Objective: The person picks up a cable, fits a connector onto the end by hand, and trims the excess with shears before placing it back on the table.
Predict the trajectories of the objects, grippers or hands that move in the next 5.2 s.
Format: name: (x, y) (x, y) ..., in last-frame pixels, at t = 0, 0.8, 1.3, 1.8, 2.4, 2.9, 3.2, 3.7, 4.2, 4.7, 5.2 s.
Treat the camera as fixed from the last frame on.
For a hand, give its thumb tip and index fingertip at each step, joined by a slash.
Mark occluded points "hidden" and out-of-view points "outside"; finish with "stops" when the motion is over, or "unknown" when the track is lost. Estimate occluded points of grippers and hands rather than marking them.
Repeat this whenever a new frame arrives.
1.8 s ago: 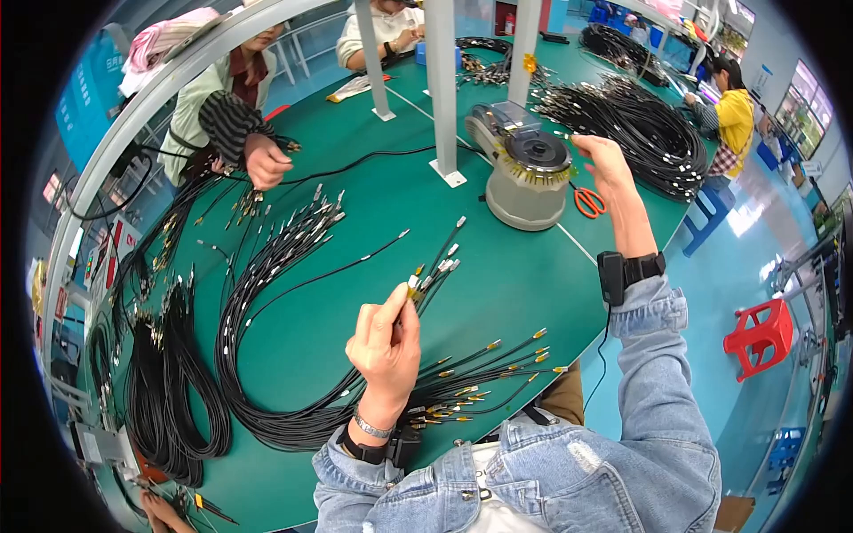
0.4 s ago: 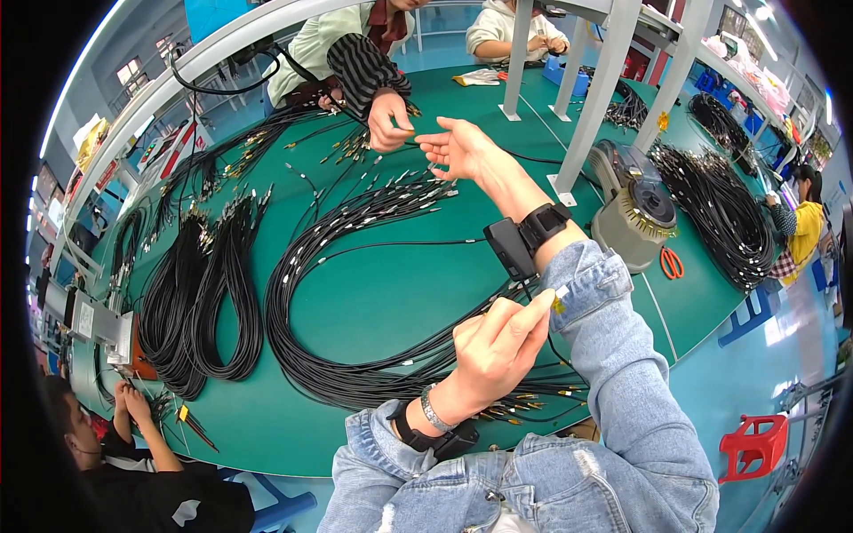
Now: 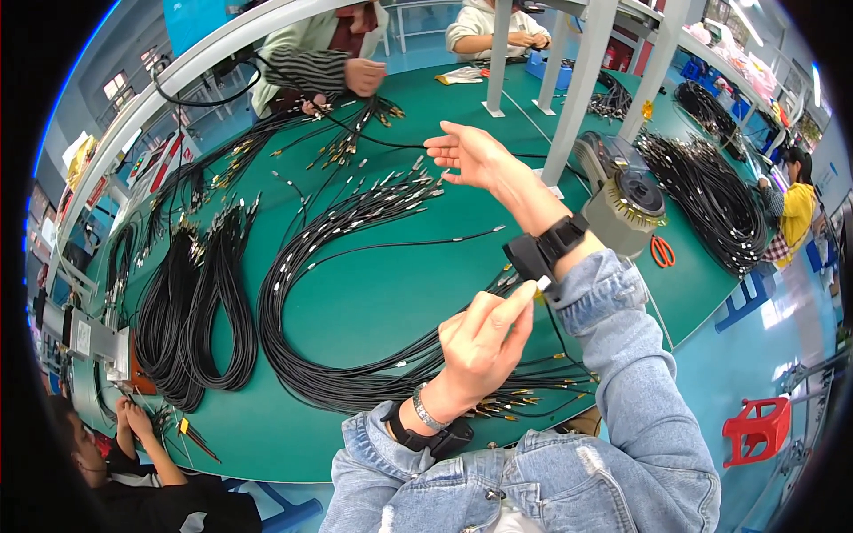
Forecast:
black cable with metal connector: (536, 294) (666, 317) (665, 313) (660, 312) (666, 314) (671, 317) (663, 321) (662, 316) (669, 318) (592, 333) (586, 318)
left hand: (521, 300)/(530, 284) (535, 309)/(545, 293) (544, 317)/(540, 297) (541, 312)/(538, 302) (542, 311)/(542, 313) (543, 308)/(547, 327) (545, 311)/(550, 332) (553, 310)/(554, 321) (552, 314)/(554, 325) (530, 338)/(531, 327) (474, 316)/(470, 304)
right hand: (442, 127)/(427, 148) (560, 312)/(553, 307) (557, 316)/(557, 316) (559, 316)/(559, 314) (558, 316)/(559, 315) (560, 311)/(556, 308) (559, 313)/(551, 308) (568, 308)/(557, 307) (570, 314)/(559, 307) (673, 214)/(669, 213) (671, 205)/(668, 209)

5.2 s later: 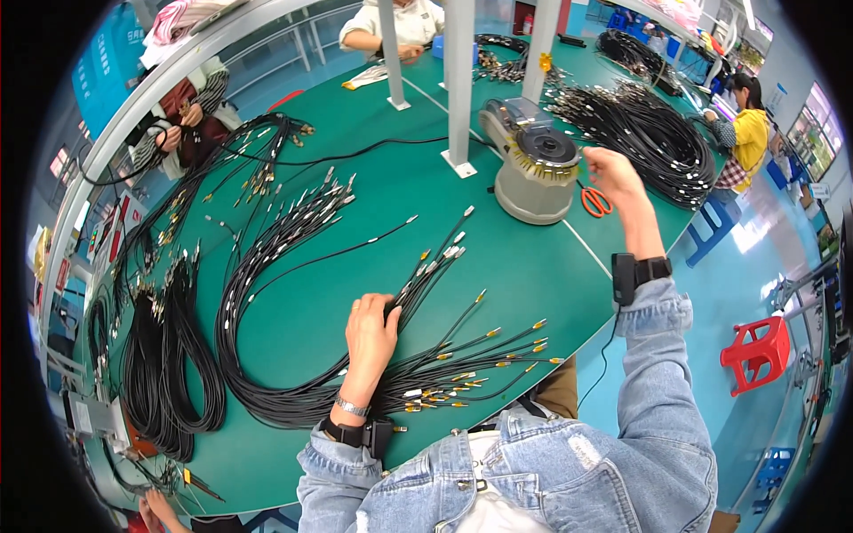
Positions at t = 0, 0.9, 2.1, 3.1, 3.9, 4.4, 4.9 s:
piece of yellow tape: (581, 152) (524, 286) (411, 315) (404, 302) stops
right hand: (583, 153)/(582, 158) (528, 283)/(527, 292) (413, 318)/(416, 315) (409, 304)/(411, 305) (414, 305)/(411, 304) (417, 307)/(411, 301) (414, 308)/(413, 309)

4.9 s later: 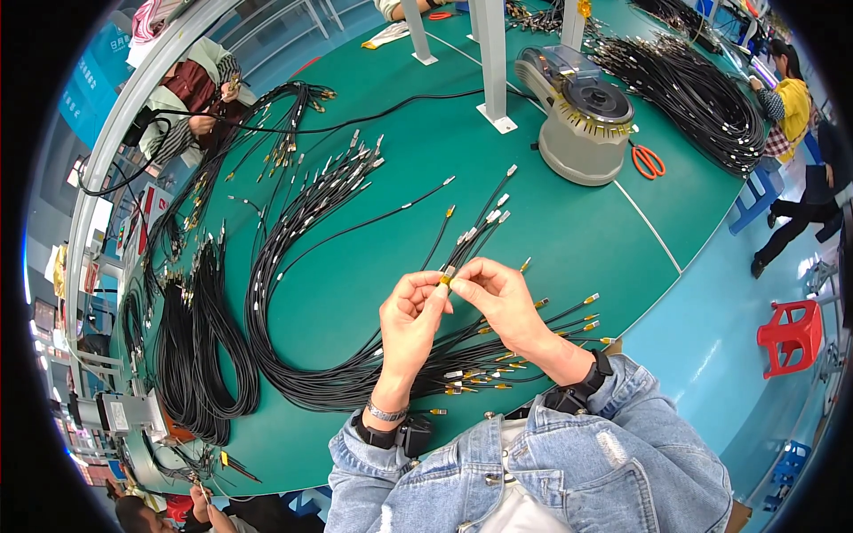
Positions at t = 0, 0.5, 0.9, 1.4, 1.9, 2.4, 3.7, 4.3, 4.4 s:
black cable with metal connector: (443, 285) (443, 285) (445, 289) (442, 295) (440, 298) (500, 296) (533, 307) stops
piece of yellow tape: (445, 280) (447, 279) (450, 284) (448, 288) (445, 291) hidden (539, 304) stops
piece of yellow tape: hidden hidden hidden hidden hidden hidden (637, 115) (487, 276) (474, 282)
left hand: (443, 289)/(442, 277) (441, 289)/(436, 290) (438, 291)/(440, 294) (436, 292)/(445, 303) (432, 292)/(444, 306) (463, 299)/(472, 307) (435, 286)/(425, 282) (450, 279)/(441, 282) (451, 282)/(441, 284)
right hand: (457, 284)/(456, 284) (458, 286)/(457, 287) (458, 285)/(456, 285) (449, 289)/(443, 286) (452, 282)/(442, 289) (524, 249)/(507, 255) (643, 117)/(637, 121) (499, 280)/(497, 280) (486, 285)/(484, 286)

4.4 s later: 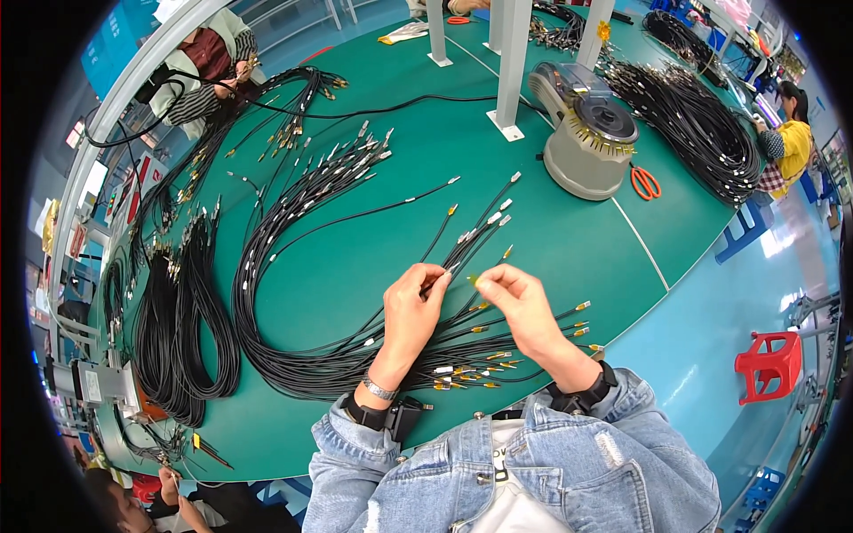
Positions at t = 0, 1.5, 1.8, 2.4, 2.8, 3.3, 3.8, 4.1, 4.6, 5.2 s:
piece of yellow tape: (472, 280) (448, 282) (447, 283) (446, 285) (446, 287) (436, 279) (439, 280) stops
left hand: (447, 278)/(437, 279) (440, 291)/(438, 287) (440, 293)/(445, 277) (438, 293)/(438, 281) (444, 293)/(444, 282) (438, 289)/(436, 277) (437, 287)/(436, 280) (438, 286)/(438, 293) (437, 286)/(441, 297) (434, 290)/(444, 310)
right hand: (484, 284)/(481, 284) (452, 286)/(451, 290) (453, 286)/(452, 288) (453, 290)/(449, 289) (455, 292)/(450, 289) (454, 296)/(449, 280) (449, 287)/(447, 287) stops

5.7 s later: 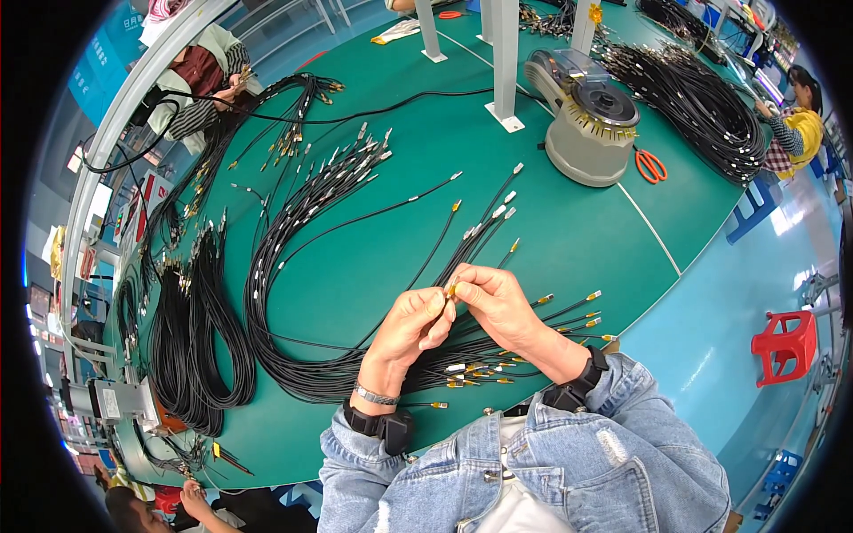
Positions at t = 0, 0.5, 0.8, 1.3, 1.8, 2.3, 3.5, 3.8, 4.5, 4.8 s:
black cable with metal connector: (446, 297) (453, 287) (446, 291) (477, 311) (478, 307) (478, 307) hidden hidden hidden hidden
black cable with metal connector: hidden hidden hidden hidden hidden (462, 251) (536, 259) (537, 259) (551, 251) (549, 251)
piece of yellow tape: (450, 290) (459, 279) (451, 285) (488, 307) (490, 301) (490, 301) hidden hidden hidden hidden
piece of yellow tape: hidden hidden hidden hidden (636, 121) (608, 208) (545, 251) (547, 250) hidden hidden
left hand: (438, 289)/(450, 317) (448, 288)/(457, 310) (447, 292)/(455, 314) (478, 315)/(473, 311) (454, 281)/(447, 275) (464, 269)/(460, 266) (538, 260)/(535, 247) (538, 264)/(530, 242) (539, 265)/(549, 246) (540, 264)/(549, 243)
right hand: (458, 288)/(451, 293) (458, 286)/(448, 287) (458, 291)/(449, 293) (634, 153)/(628, 150) (640, 118)/(634, 124) (618, 209)/(615, 219) (549, 261)/(552, 261) stops

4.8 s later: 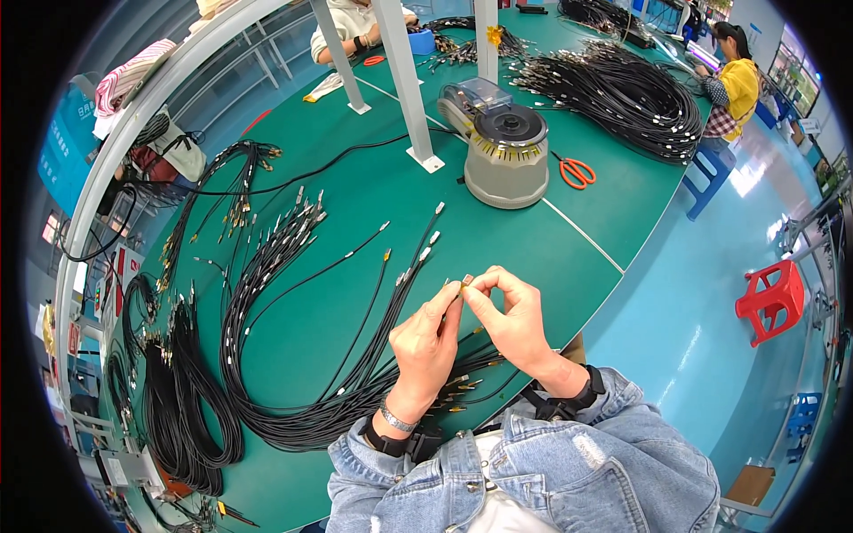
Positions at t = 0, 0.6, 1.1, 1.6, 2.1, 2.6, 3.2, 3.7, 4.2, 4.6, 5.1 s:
black cable with metal connector: (461, 288) (452, 294) (452, 296) (452, 298) (455, 303) (455, 304) (455, 309) (454, 307) (464, 276) (471, 296) (471, 296)
piece of yellow tape: hidden (458, 286) (456, 291) (458, 293) (460, 298) (459, 298) (457, 302) (463, 284) (468, 271) (485, 285) (485, 285)
piece of yellow tape: hidden hidden hidden hidden hidden hidden hidden hidden hidden (537, 144) (529, 172)
left hand: (457, 301)/(455, 282) (451, 301)/(447, 282) (452, 300)/(447, 283) (451, 302)/(446, 297) (451, 302)/(449, 304) (450, 303)/(453, 310) (447, 302)/(459, 325) (448, 299)/(462, 320) (457, 288)/(458, 288) (405, 299)/(399, 291) (394, 302)/(387, 304)
right hand: (467, 295)/(471, 294) (474, 300)/(472, 293) (465, 297)/(465, 297) (467, 299)/(462, 300) (469, 300)/(464, 301) (465, 300)/(460, 288) (462, 302)/(453, 298) (459, 299)/(457, 301) (503, 237)/(493, 237) (540, 145)/(538, 150) (537, 176)/(536, 186)

